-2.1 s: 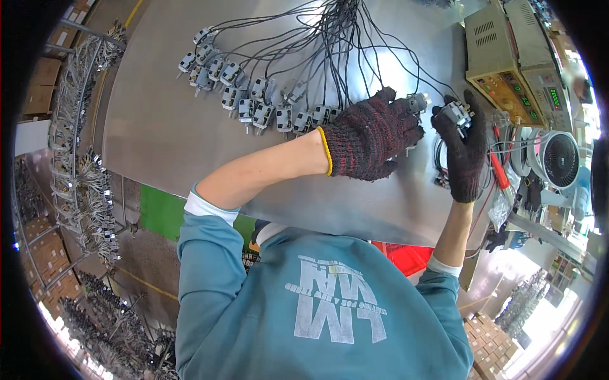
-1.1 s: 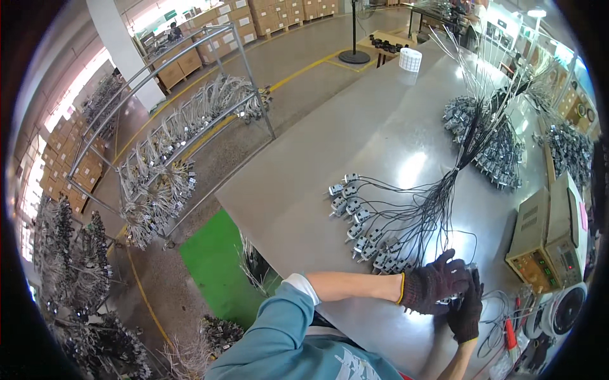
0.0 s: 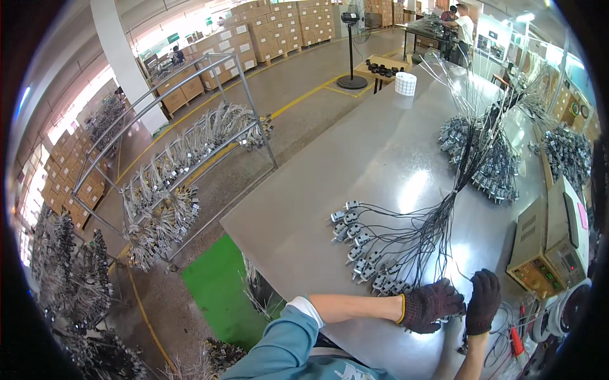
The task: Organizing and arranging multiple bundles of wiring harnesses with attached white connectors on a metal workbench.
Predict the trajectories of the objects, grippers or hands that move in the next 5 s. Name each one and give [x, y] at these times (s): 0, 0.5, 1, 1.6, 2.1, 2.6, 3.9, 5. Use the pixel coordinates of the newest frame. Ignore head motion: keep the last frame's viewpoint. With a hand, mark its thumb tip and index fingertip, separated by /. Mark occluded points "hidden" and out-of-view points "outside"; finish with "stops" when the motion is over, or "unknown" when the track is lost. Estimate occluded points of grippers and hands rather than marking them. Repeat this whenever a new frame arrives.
left hand: [435, 327]/[462, 306] [435, 330]/[453, 313] [445, 314]/[448, 294] [445, 295]/[461, 268] [446, 295]/[461, 267] [437, 305]/[452, 282] [375, 232]/[365, 229] [443, 318]/[461, 275]
right hand: [479, 284]/[477, 277] [460, 297]/[465, 278] [461, 291]/[465, 280] [462, 291]/[468, 278] [461, 291]/[467, 279] [459, 291]/[463, 280] stops

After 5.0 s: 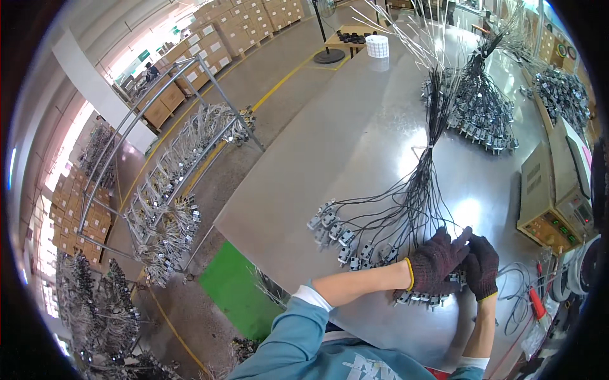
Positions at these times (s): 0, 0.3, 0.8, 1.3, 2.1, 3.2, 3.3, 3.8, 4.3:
bundle of black wires with white connectors: [411, 217] [409, 218] [408, 218] [405, 219] [406, 219] [401, 223] [394, 214] [401, 221] [396, 221]
gray test probe with cable: hidden hidden hidden hidden [483, 308] [492, 292] [488, 280] [492, 264] [487, 254]
left hand: [453, 288]/[467, 239] [445, 301]/[466, 235] [446, 303]/[466, 245] [442, 302]/[462, 249] [443, 301]/[463, 249] [441, 301]/[458, 249] [433, 296]/[450, 234] [438, 300]/[454, 247] [438, 292]/[449, 258]
right hand: [468, 252]/[469, 239] [465, 255]/[468, 245] [485, 272]/[498, 250] [480, 319]/[497, 300] [480, 309]/[495, 297] [483, 295]/[486, 287] [479, 283]/[481, 276] [488, 263]/[492, 250] [482, 255]/[485, 239]

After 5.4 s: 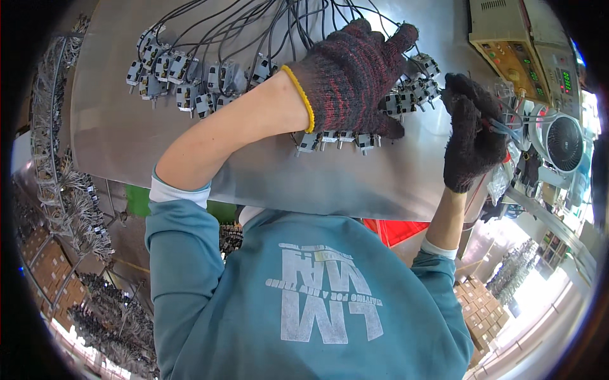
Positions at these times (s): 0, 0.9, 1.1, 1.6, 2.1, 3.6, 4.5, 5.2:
bundle of black wires with white connectors: [281, 33] [278, 38] [276, 29] [277, 30] [294, 25] [311, 21] [297, 18] [299, 42]
gray test probe with cable: [471, 116] [452, 113] [464, 129] [461, 133] [440, 116] [420, 113] [417, 94] [449, 97]
left hand: [386, 122]/[395, 61] [396, 123]/[398, 64] [395, 120]/[396, 60] [397, 126]/[400, 63] [399, 126]/[412, 47] [141, 32]/[129, 17] [173, 75]/[167, 57] [339, 157]/[395, 93]
right hand: [462, 99]/[464, 80] [442, 100]/[446, 85] [452, 107]/[455, 91] [463, 116]/[461, 100] [417, 112]/[441, 89] [409, 104]/[414, 73] [399, 91]/[411, 61] [427, 108]/[463, 71]

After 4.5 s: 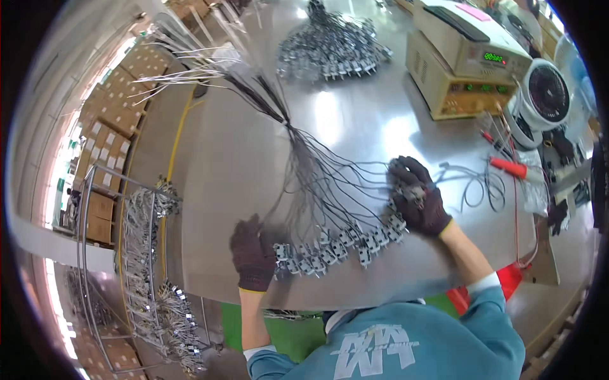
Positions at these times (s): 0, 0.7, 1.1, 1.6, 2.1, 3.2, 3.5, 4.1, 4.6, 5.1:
bundle of black wires with white connectors: [319, 185] [326, 199] [321, 197] [319, 196] [318, 198] [321, 201] [321, 202] [320, 205] stops
gray test probe with cable: [411, 191] [424, 179] [431, 165] [434, 164] [424, 171] [419, 167] [428, 176] [434, 190] [429, 189] [429, 203]
left hand: [263, 232]/[256, 221] [380, 260]/[392, 202] [387, 237]/[390, 189] [391, 232]/[388, 188] [394, 232]/[388, 191] [390, 236]/[389, 194] [392, 235]/[389, 190] [389, 230]/[387, 187] [392, 237]/[382, 192] [392, 239]/[381, 195]
right hand: [398, 197]/[396, 172] [416, 197]/[422, 155] [424, 171]/[420, 151] [425, 155]/[419, 145] [412, 171]/[409, 155] [407, 168]/[402, 155] [411, 172]/[407, 159] [421, 183]/[416, 170] [417, 186]/[412, 171] [415, 200]/[413, 184]

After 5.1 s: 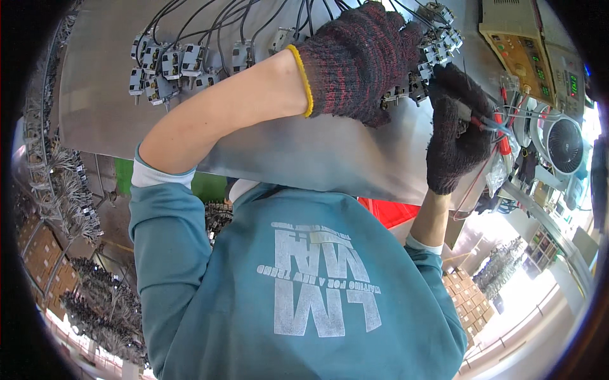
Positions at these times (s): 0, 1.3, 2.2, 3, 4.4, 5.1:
bundle of black wires with white connectors: [287, 15] [287, 18] [288, 12] [321, 30] outside outside
gray test probe with cable: [461, 111] [441, 145] [424, 114] [427, 120] [408, 115] [447, 101]
left hand: [383, 117]/[401, 50] [356, 50]/[388, 16] [385, 84]/[403, 45] [434, 178]/[461, 150] [367, 87]/[399, 37] [399, 83]/[431, 41]
right hand: [445, 93]/[453, 73] [441, 119]/[440, 91] [411, 112]/[455, 85] [376, 105]/[422, 75] [375, 105]/[408, 73] [405, 92]/[429, 63]

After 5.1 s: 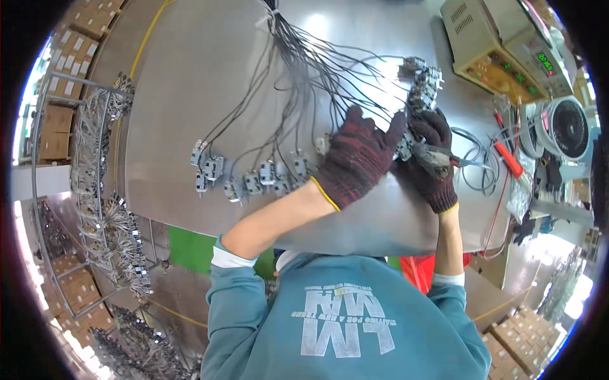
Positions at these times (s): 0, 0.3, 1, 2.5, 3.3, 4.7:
bundle of black wires with white connectors: [319, 95] [331, 93] [325, 99] [321, 90] [329, 85] [347, 102]
gray test probe with cable: [431, 156] [446, 154] [444, 146] [422, 144] [440, 120] [432, 130]
left hand: [386, 156]/[398, 113] [390, 144]/[407, 113] [391, 147]/[393, 104] [327, 199]/[358, 143] [369, 179]/[377, 99] [368, 177]/[367, 97]
right hand: [398, 160]/[406, 130] [421, 169]/[443, 131] [432, 143]/[437, 124] [408, 146]/[414, 123] [431, 117]/[429, 102] [427, 122]/[424, 109]

